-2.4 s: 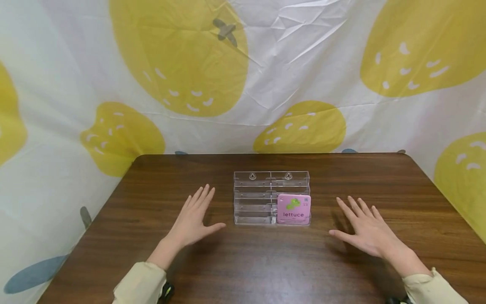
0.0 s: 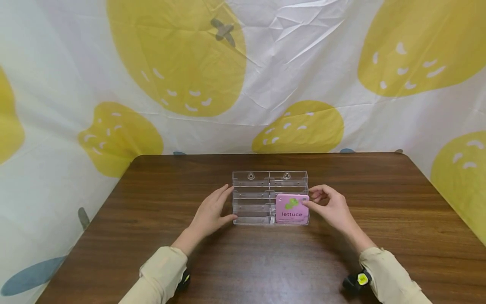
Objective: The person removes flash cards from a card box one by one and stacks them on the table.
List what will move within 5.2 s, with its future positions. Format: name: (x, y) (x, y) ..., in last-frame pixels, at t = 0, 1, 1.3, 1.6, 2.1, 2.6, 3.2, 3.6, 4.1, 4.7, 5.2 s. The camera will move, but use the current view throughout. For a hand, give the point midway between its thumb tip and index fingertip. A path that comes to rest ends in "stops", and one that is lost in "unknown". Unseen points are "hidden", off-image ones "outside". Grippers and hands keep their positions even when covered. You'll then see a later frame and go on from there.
pink lettuce flash card: (292, 209) (292, 209) (292, 209) (292, 208) (293, 206) (293, 204) (296, 206) (303, 220) (309, 240) (316, 254) (317, 259)
right hand: (306, 194) (302, 195) (302, 196) (303, 194) (306, 192) (306, 190) (311, 193) (317, 204) (318, 220) (322, 231) (323, 236)

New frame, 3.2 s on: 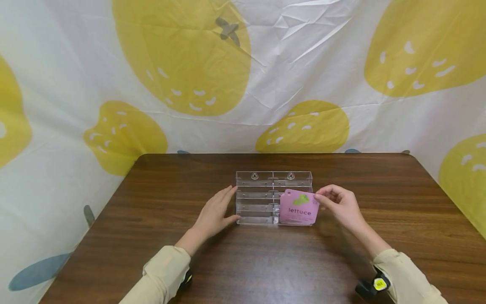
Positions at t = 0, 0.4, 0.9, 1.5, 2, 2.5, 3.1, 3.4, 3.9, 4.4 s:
pink lettuce flash card: (300, 207) (307, 221) (312, 242) (320, 255) (321, 260) stops
right hand: (315, 193) (321, 205) (322, 221) (326, 233) (327, 237) (327, 239) (326, 241) (330, 238) (326, 227) (320, 218)

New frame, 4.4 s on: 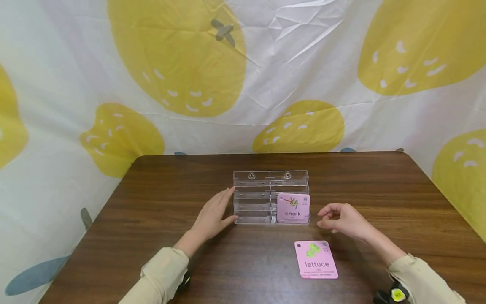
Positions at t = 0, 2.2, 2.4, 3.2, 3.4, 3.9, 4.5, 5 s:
right hand: (317, 217) (303, 196) (304, 195) (304, 193) (304, 193) stops

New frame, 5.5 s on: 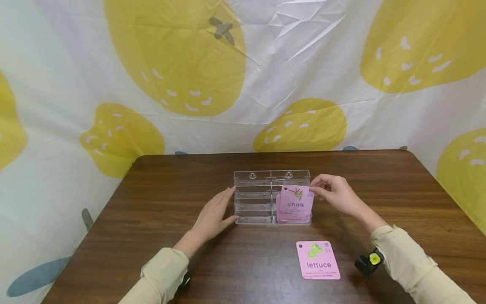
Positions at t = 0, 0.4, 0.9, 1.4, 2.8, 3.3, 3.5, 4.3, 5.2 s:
pink chalk flash card: (296, 201) (297, 197) (301, 206) (307, 219) (318, 256) stops
right hand: (308, 187) (312, 185) (316, 192) (320, 203) (324, 234) (322, 236) (323, 236) (328, 227) (315, 203)

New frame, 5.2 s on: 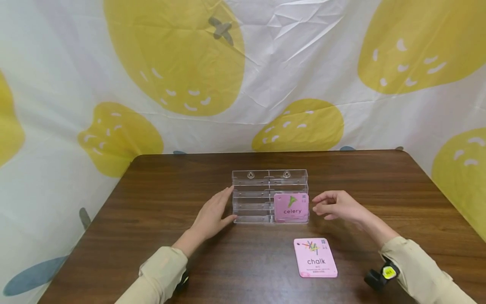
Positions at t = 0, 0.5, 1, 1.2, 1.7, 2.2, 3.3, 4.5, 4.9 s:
pink celery flash card: (292, 207) (292, 207) (292, 208) (292, 208) (292, 207) (292, 206) (293, 200) (299, 219) (303, 228)
right hand: (312, 203) (309, 192) (304, 193) (303, 194) (303, 194) (304, 193) (306, 188) (311, 203) (314, 211)

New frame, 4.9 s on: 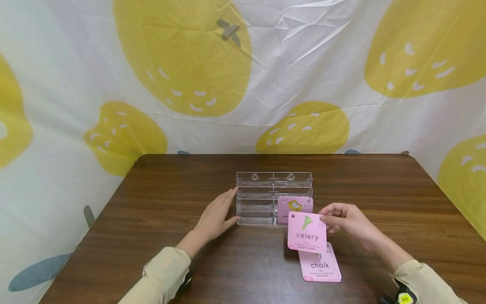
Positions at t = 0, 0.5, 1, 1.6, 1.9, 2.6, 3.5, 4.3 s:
pink celery flash card: (307, 231) (312, 241) (317, 253) (318, 260) stops
right hand: (318, 214) (322, 222) (325, 231) (325, 237) (325, 238) (324, 239) (326, 219) (315, 199)

